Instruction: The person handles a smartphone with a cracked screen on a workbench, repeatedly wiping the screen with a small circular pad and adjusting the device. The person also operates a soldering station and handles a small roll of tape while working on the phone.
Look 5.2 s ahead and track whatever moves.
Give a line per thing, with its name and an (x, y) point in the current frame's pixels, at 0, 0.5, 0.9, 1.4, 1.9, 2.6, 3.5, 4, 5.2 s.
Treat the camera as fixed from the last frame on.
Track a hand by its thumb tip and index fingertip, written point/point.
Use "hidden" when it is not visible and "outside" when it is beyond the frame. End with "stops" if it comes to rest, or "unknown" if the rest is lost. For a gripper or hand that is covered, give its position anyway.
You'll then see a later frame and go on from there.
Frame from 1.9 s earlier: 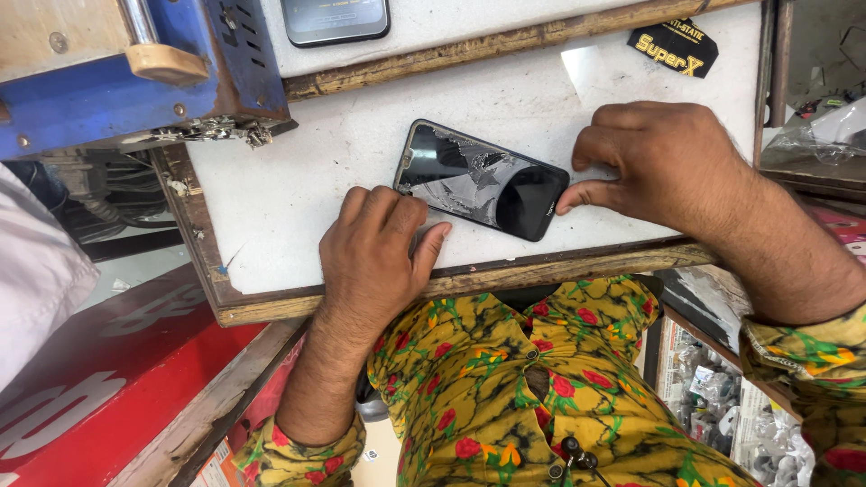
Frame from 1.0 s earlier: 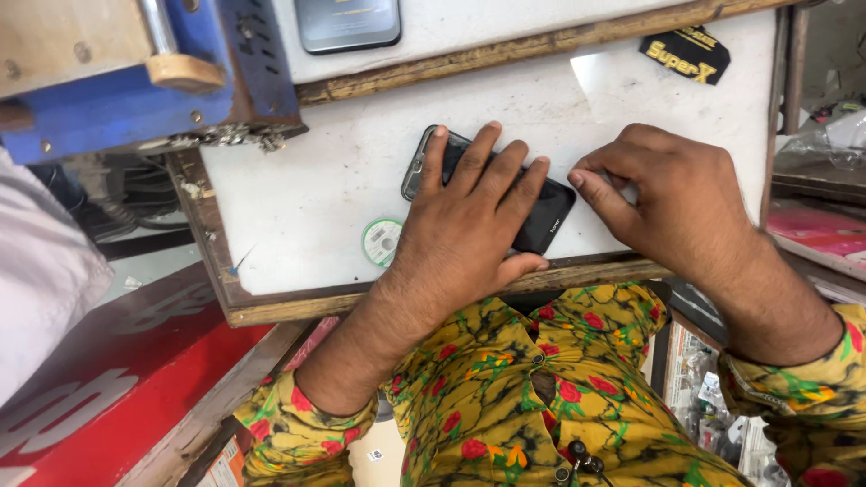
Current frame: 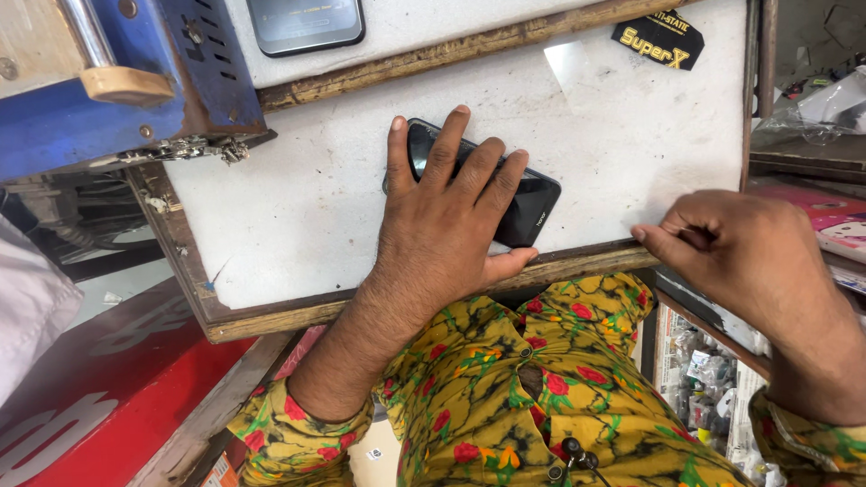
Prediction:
small green and white wire spool: (376, 242) (376, 242) (406, 221) (395, 261) (346, 285) (342, 260) (342, 260) (342, 260) (396, 244)
left hand: (528, 259)/(518, 155) (504, 255)/(472, 174) (445, 232)/(426, 199) (414, 252)/(389, 224) (367, 276)/(343, 253) (552, 249)/(537, 163) (544, 242)/(525, 162) (546, 243)/(524, 162) (426, 241)/(400, 201)
right hand: (642, 239)/(675, 239) (717, 203)/(706, 211) (510, 252)/(542, 168) (496, 242)/(533, 163) (495, 241)/(529, 162) (563, 178)/(592, 177) (641, 245)/(672, 259) (671, 291)/(707, 316) (497, 248)/(532, 156)

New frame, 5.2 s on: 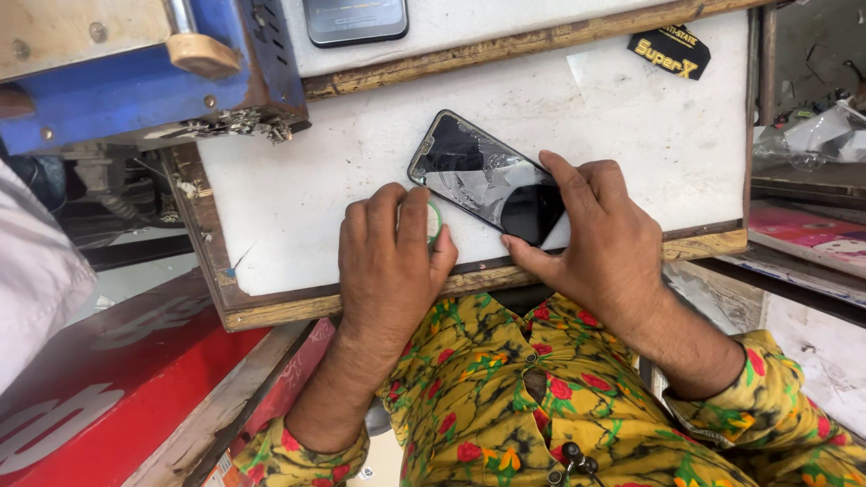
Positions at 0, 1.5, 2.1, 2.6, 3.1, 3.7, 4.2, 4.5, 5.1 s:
small green and white wire spool: (424, 223) (341, 239) (373, 218) stops
left hand: (442, 233)/(420, 191) (366, 248)/(344, 203) (541, 262)/(545, 166) (539, 261)/(545, 171) (542, 258)/(545, 169) stops
right hand: (510, 242)/(548, 152) (570, 231)/(601, 163) (685, 199)/(677, 204) (588, 194)/(637, 186) (627, 197)/(670, 201) (671, 253)/(704, 265) (665, 306)/(698, 334) (649, 334)/(691, 369) (621, 376)/(652, 406)

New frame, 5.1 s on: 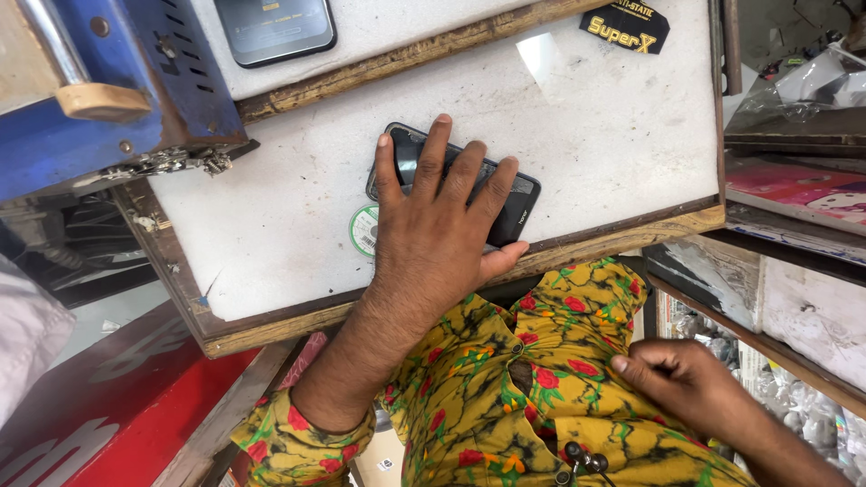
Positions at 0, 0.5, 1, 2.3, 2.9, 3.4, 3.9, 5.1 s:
small green and white wire spool: (371, 231) (371, 233) (352, 252) (313, 324) (212, 306) hidden hidden hidden
left hand: (522, 254)/(509, 162) (416, 242)/(387, 198) (388, 248)/(366, 213) (344, 329)/(323, 294) (233, 291)/(202, 273) (288, 260)/(292, 246) (370, 278)/(372, 248) (470, 342)/(482, 304)
right hand: (617, 361)/(650, 388) (498, 258)/(533, 160) (483, 242)/(509, 161) (477, 239)/(506, 161) (631, 173)/(635, 163) (827, 142)/(808, 151) (831, 133)/(819, 132) (529, 320)/(502, 237)

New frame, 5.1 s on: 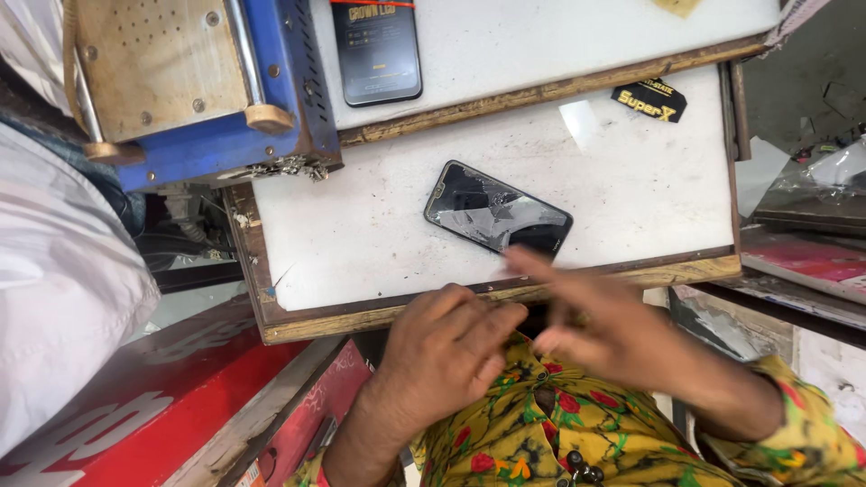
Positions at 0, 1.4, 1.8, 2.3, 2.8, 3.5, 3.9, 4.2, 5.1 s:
black smartphone with cracked screen: (498, 212) (498, 212) (498, 212) (498, 212) (506, 221) (495, 230) (158, 47) (163, 30) outside
small green and white wire spool: hidden (390, 248) (326, 272) (331, 268) (336, 263) stops
left hand: (497, 344)/(512, 308) (409, 270)/(411, 229) (342, 250)/(342, 247) (405, 249)/(386, 219) (496, 233)/(493, 160) (434, 277)/(462, 213) (173, 145)/(122, 50) (174, 134)/(129, 32) outside
right hand: (552, 328)/(533, 254) (513, 219)/(512, 210) (561, 182)/(536, 180) (532, 220)/(504, 221) (529, 259)/(541, 208) (558, 205)/(587, 164) (535, 157)/(538, 109) (530, 160)/(529, 121) (532, 149)/(528, 112)

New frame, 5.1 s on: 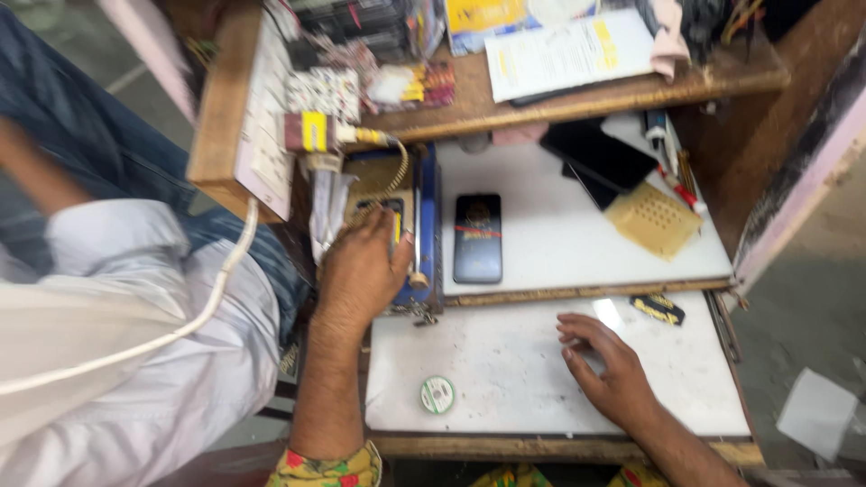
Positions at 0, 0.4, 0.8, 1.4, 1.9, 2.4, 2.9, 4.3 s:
right hand: (565, 354)/(562, 330) (564, 354)/(558, 330) (563, 356)/(555, 335) (561, 360)/(555, 347) (562, 362)/(553, 351) stops

